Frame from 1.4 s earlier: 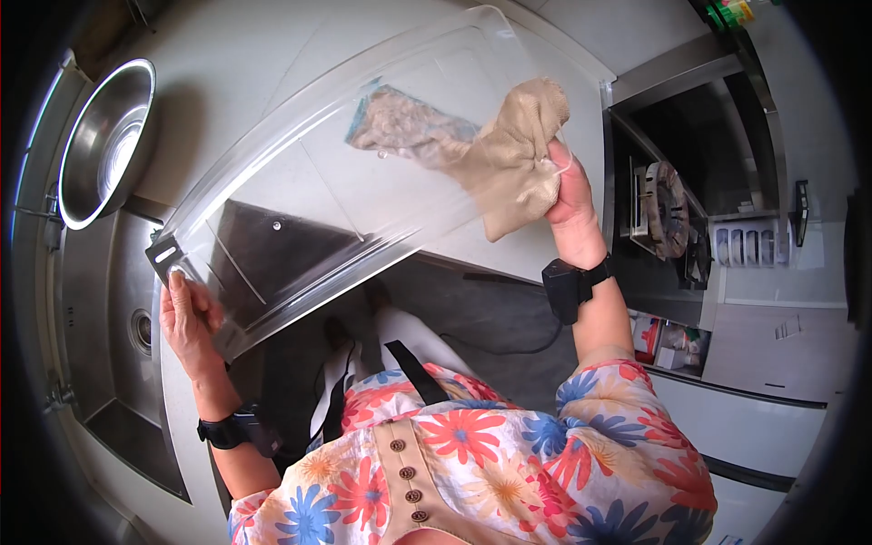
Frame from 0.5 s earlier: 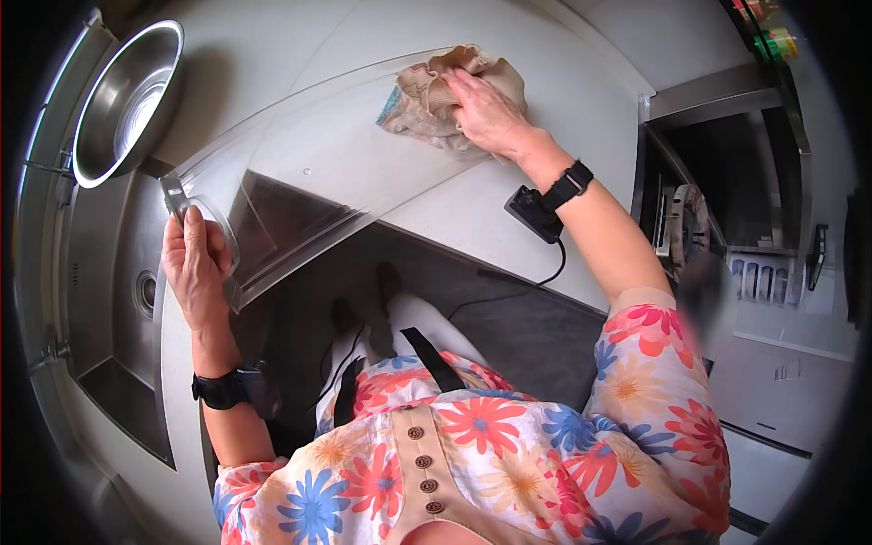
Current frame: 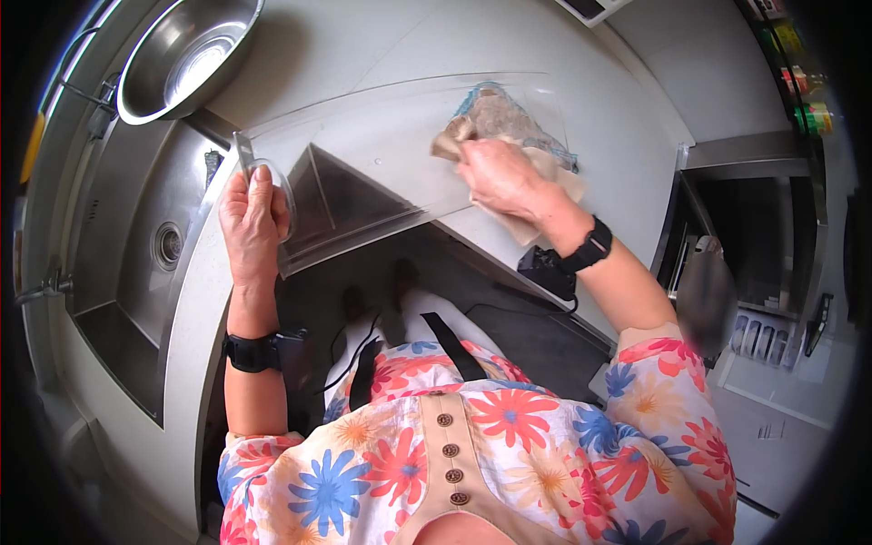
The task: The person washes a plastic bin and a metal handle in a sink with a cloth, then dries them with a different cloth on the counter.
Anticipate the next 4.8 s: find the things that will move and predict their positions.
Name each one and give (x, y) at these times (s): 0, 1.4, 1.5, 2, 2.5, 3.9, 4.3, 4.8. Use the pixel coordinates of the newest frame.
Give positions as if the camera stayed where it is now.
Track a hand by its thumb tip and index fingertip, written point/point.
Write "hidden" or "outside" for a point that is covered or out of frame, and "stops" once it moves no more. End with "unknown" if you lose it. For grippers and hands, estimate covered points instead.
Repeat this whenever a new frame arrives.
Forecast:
clear plastic bin with metal handle: (402, 157) (390, 145) (390, 156) (402, 171) (427, 131) (447, 134) stops
beige cloth: (507, 170) (413, 46) (365, 67) (424, 110) (487, 54) (422, 175) (550, 157) (489, 142)
left hand: (263, 166)/(272, 182) (284, 153)/(282, 156) (292, 160)/(283, 158) (314, 190)/(290, 180) (330, 150)/(315, 145) (319, 109)/(334, 131) stops
right hand: (469, 172)/(478, 167) outside (322, 8)/(313, 32) (392, 75)/(398, 93) outside/(465, 9) (452, 194)/(450, 188) (576, 173)/(575, 169) (568, 124)/(582, 108)

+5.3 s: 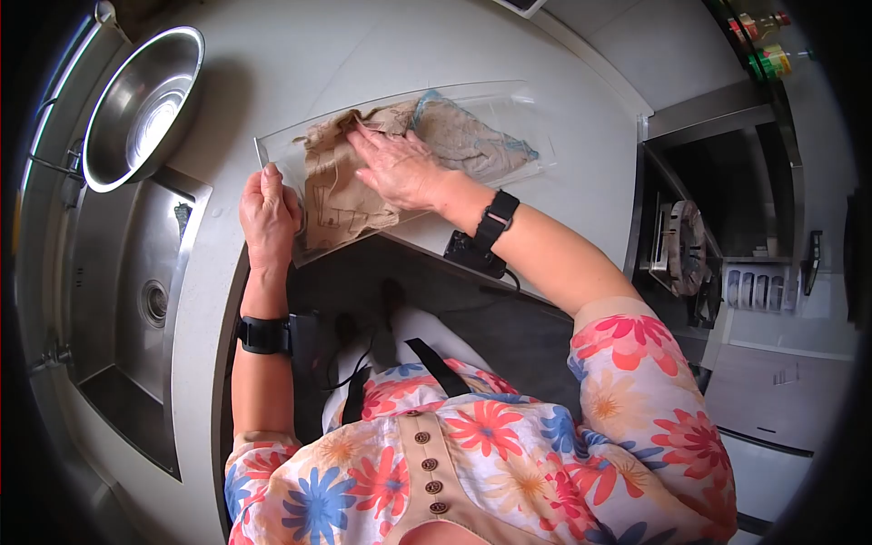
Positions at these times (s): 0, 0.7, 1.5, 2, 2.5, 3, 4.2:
clear plastic bin with metal handle: (402, 157) (391, 162) (396, 161) (387, 164) (375, 168) (386, 162) (394, 162)
beige cloth: (347, 177) (428, 139) (286, 175) (327, 155) (221, 241) (266, 208) (276, 215)
left hand: (270, 164)/(284, 182) (271, 161)/(286, 185) (261, 166)/(284, 161) (252, 179)/(275, 182) (198, 224)/(193, 213) (254, 169)/(259, 167) (272, 183)/(278, 179)
right hand: (358, 174)/(357, 132) (437, 133)/(453, 106) (286, 191)/(277, 170) (340, 137)/(342, 132) (299, 272)/(293, 222) (300, 255)/(289, 198) (299, 242)/(290, 189)

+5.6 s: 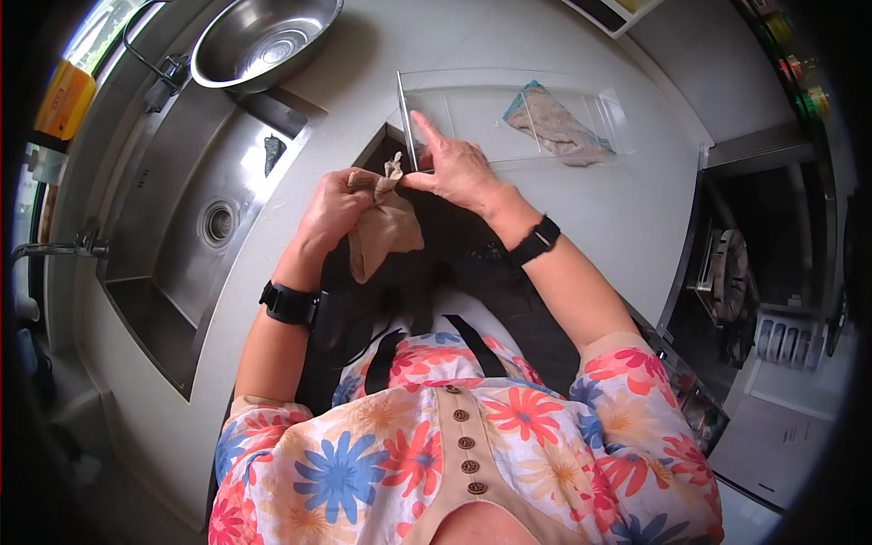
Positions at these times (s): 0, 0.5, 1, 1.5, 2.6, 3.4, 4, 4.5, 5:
clear plastic bin with metal handle: (515, 120) (505, 116) (520, 114) (519, 117) (544, 115) (547, 113) (539, 113) (526, 116) (528, 114)
beige cloth: (381, 221) (483, 149) (455, 131) (544, 103) (631, 97) (632, 154) (581, 79) (443, 64) (487, 66)
left hand: (370, 197)/(382, 186) (389, 134)/(395, 136) (417, 101)/(418, 118) (412, 101)/(410, 119) (413, 94)/(413, 116) (414, 92)/(413, 113) (409, 93)/(409, 116) stops
right hand: (414, 172)/(420, 113) (518, 152)/(513, 139) (466, 133)/(465, 120) (549, 99)/(546, 91) (629, 91)/(632, 87) (627, 137)/(633, 147) (595, 85)/(596, 86) (465, 69)/(459, 74) (491, 75)/(501, 76)

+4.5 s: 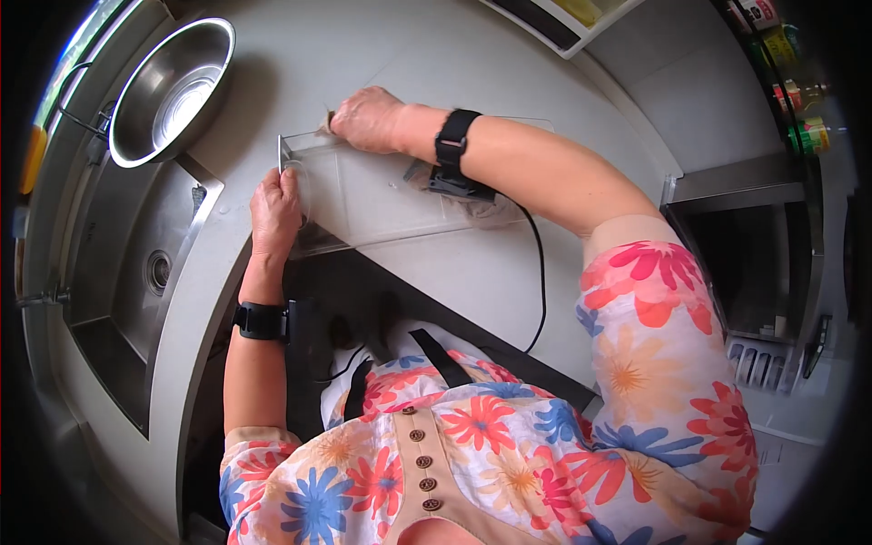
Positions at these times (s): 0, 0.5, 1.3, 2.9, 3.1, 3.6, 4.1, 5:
clear plastic bin with metal handle: (416, 184) (418, 182) (428, 183) (502, 195) (541, 211) (541, 195) (522, 206) (439, 184)
beige cloth: (328, 124) (386, 115) (565, 167) (464, 236) (354, 272) (333, 265) (323, 288) (473, 281)
left hand: (289, 168)/(291, 186) (290, 167)/(293, 190) (291, 166)/(294, 190) (301, 249)/(289, 242) (311, 247)/(302, 235) (309, 240)/(316, 234) (299, 240)/(297, 246) (271, 211)/(254, 215)
right hand: (352, 127)/(349, 131) (388, 127)/(405, 124) (555, 172)/(561, 174) (463, 212)/(444, 161) (375, 252)/(348, 226) (327, 254)/(315, 231) (325, 279)/(307, 266) (516, 267)/(455, 202)

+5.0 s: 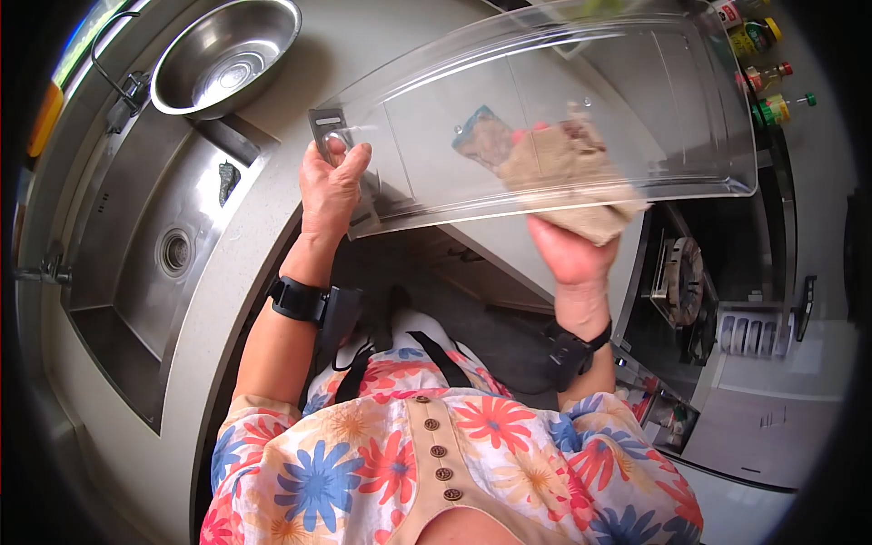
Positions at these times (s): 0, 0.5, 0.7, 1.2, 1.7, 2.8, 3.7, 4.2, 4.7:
clear plastic bin with metal handle: (531, 123) (435, 105) (406, 92) (433, 35) (480, 48) (349, 35) (603, 222) (543, 206) (422, 132)
beige cloth: (572, 177) (435, 207) (428, 206) (461, 87) outside (497, 158) (479, 166) stops
left hand: (369, 146)/(347, 151) (391, 140)/(384, 155) (384, 144)/(379, 159) (396, 163)/(395, 174) (396, 181)/(397, 191) (371, 181)/(381, 189) (471, 180)/(452, 175) (414, 184)/(416, 193) (143, 198)/(161, 208)
right hand: (600, 163)/(553, 127) (422, 209)/(421, 191) (400, 225)/(406, 201) (418, 89)/(430, 86) outside (497, 180)/(507, 175) (706, 247)/(674, 231) (666, 207)/(634, 207) (528, 139)/(512, 133)

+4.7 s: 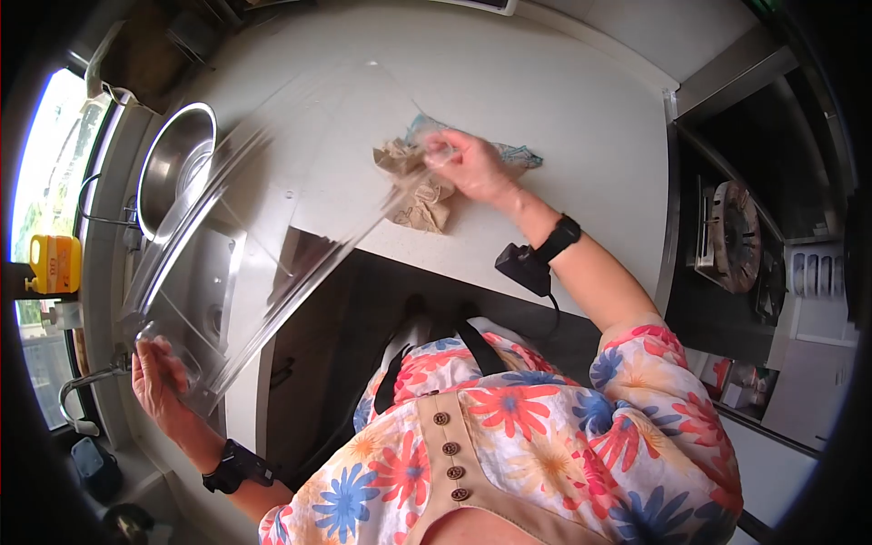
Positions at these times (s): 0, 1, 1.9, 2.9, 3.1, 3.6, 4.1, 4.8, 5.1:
clear plastic bin with metal handle: (293, 218) (462, 225) (497, 226) (489, 214) (489, 213) (488, 210) (429, 220) (448, 218) (446, 212)
beige cloth: (416, 191) (627, 84) (592, 210) (495, 179) (563, 198) (397, 190) (338, 255) (363, 190) (306, 175)
left hand: (141, 343)/(154, 342) (287, 219)/(297, 238) (363, 180)/(360, 206) (371, 174)/(366, 200) (372, 172)/(368, 199) (372, 169)/(377, 192) (335, 241)/(327, 207) (350, 176)/(350, 185) (306, 162)/(301, 156)
right hand: (435, 153)/(428, 147) (643, 71)/(631, 68) (590, 228)/(588, 220) (500, 202)/(498, 190) (556, 210)/(560, 199) (403, 208)/(409, 199) (339, 237)/(338, 234) (392, 265)/(386, 258) (392, 267)/(386, 260)

